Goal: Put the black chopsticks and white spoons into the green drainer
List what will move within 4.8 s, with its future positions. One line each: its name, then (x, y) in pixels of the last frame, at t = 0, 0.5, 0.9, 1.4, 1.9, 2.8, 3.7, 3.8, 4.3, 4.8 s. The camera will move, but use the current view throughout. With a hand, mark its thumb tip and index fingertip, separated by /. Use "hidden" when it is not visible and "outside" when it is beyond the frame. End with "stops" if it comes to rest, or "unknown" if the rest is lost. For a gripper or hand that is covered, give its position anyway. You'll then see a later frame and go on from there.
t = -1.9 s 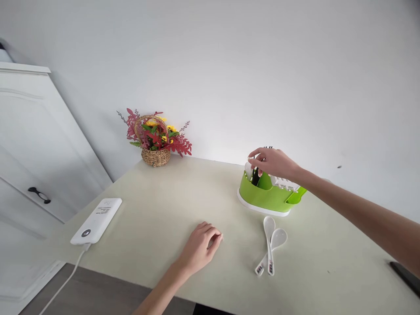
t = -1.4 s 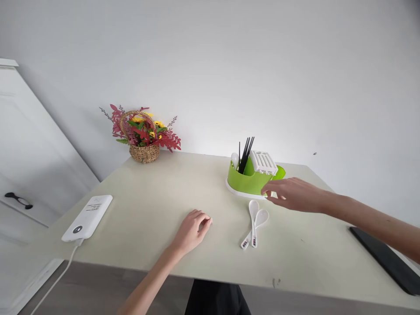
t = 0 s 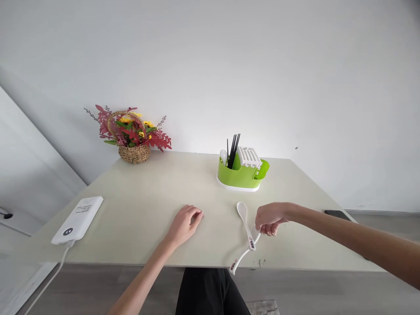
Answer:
green drainer: (241, 171) (241, 171) (241, 171) (241, 171) (241, 171) (241, 171) (241, 171) (241, 171) (241, 171) (250, 173)
white spoon: (247, 251) (237, 249) (240, 242) (241, 147) (232, 154) (221, 164) stops
white spoon: (245, 223) (242, 225) (225, 212) (198, 209) (195, 218) (197, 217) (234, 167) (278, 162) stops
left hand: (202, 213)/(202, 220) (246, 227)/(235, 242) (226, 216)/(221, 229) (197, 212)/(191, 225) (189, 223)/(184, 237) (190, 227)/(189, 238) (189, 222)/(190, 227) stops
right hand: (257, 234)/(264, 233) (250, 233)/(255, 233) (252, 227)/(260, 228) (256, 133)/(257, 139) (235, 168)/(227, 166) (200, 204)/(198, 204) (244, 160)/(234, 157) (244, 164)/(232, 162) (237, 172)/(235, 155) (256, 170)/(256, 154)

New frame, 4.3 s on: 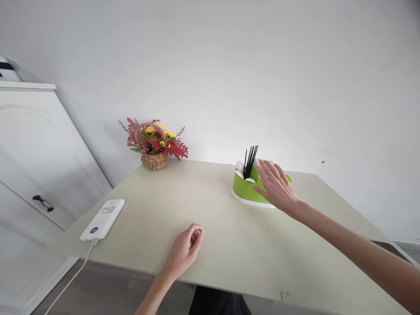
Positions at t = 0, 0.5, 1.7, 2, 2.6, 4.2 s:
green drainer: (256, 189) (271, 186) (306, 181) stops
right hand: (256, 184)/(254, 166) (277, 183)/(278, 166) (293, 228)/(298, 208) (292, 235)/(295, 220) (293, 235)/(294, 222) (292, 237)/(292, 223)

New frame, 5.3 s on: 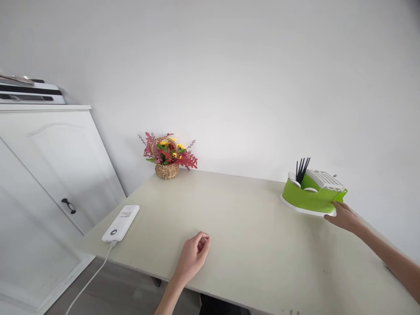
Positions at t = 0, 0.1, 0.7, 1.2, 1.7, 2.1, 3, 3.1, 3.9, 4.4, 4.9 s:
green drainer: (311, 194) (311, 195) (281, 192) (255, 202) (250, 204) (254, 202) stops
bunch of black chopsticks: (301, 171) (301, 171) (301, 171) (301, 171) (301, 171) (301, 171) (238, 180) (238, 180) (173, 210) (171, 220) (165, 223)
left hand: (211, 239)/(211, 247) (211, 240)/(211, 247) (211, 240)/(211, 247) (212, 239)/(210, 248) (207, 223)/(207, 229) (238, 173)/(232, 172) (246, 164)/(244, 171) (241, 159)/(242, 167) (188, 180)/(186, 181) (181, 198)/(182, 201) (184, 200)/(183, 198)

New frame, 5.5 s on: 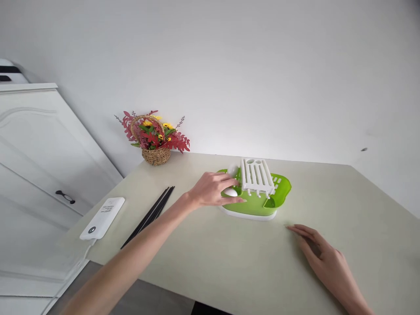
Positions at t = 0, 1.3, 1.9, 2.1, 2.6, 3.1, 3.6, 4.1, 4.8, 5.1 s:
white spoon: (233, 171) (233, 171) (233, 171) (233, 171) (233, 171) (234, 170) (192, 174) (189, 214) (185, 213) (183, 214)
white spoon: hidden (172, 216) (164, 220) stops
white spoon: (230, 192) (184, 210) (177, 218) (174, 213) stops
left hand: (243, 202)/(237, 188) (194, 187)/(184, 194) (189, 196)/(181, 201) (188, 194)/(185, 196) (207, 170)/(204, 172) (232, 177)/(225, 180) (194, 167)/(193, 177) (193, 206)/(184, 220) (186, 209)/(181, 219) (201, 188)/(198, 190)

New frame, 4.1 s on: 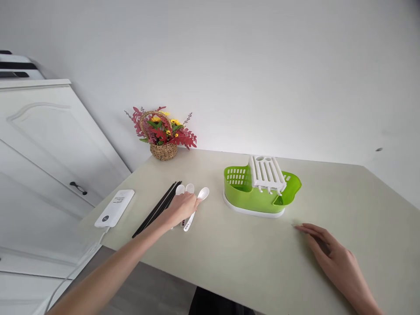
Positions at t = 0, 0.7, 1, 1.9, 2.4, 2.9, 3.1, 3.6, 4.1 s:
green drainer: (259, 189) (259, 189) (259, 189) (217, 164) (195, 163) (190, 164) stops
bunch of black chopsticks: (157, 209) (157, 209) (157, 209) (157, 209) (157, 209) (157, 209) (157, 209) (157, 209) (146, 225)
left hand: (200, 200)/(192, 212) (193, 202)/(189, 211) (210, 181)/(206, 184) (218, 153)/(216, 147) (190, 153)/(190, 145) (229, 244)/(222, 256) (228, 257)/(213, 270) (215, 258)/(206, 275) (146, 232)/(143, 224)
right hand: (310, 238)/(304, 227) (309, 238)/(304, 228) (309, 237)/(304, 227) (309, 237)/(304, 227) (309, 237)/(304, 227) (310, 239)/(302, 227) (308, 242)/(302, 230) (307, 258)/(300, 242) (309, 258)/(301, 244)

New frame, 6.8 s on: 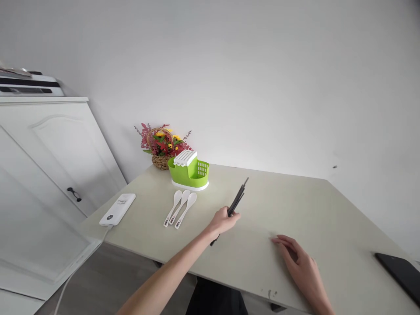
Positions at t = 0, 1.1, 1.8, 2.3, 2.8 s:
bunch of black chopsticks: (232, 207) (235, 222) (229, 230) stops
white spoon: (187, 208) (187, 208) (189, 204) (190, 199) (260, 222)
white spoon: (173, 207) (173, 207) (177, 200) (185, 197) (252, 217)
white spoon: (180, 206) (180, 206) (184, 200) (187, 198) (256, 220)
left hand: (240, 214)/(234, 218) (232, 234)/(231, 225) (183, 213)/(174, 207) (182, 212)/(184, 206) (244, 235)/(250, 224)

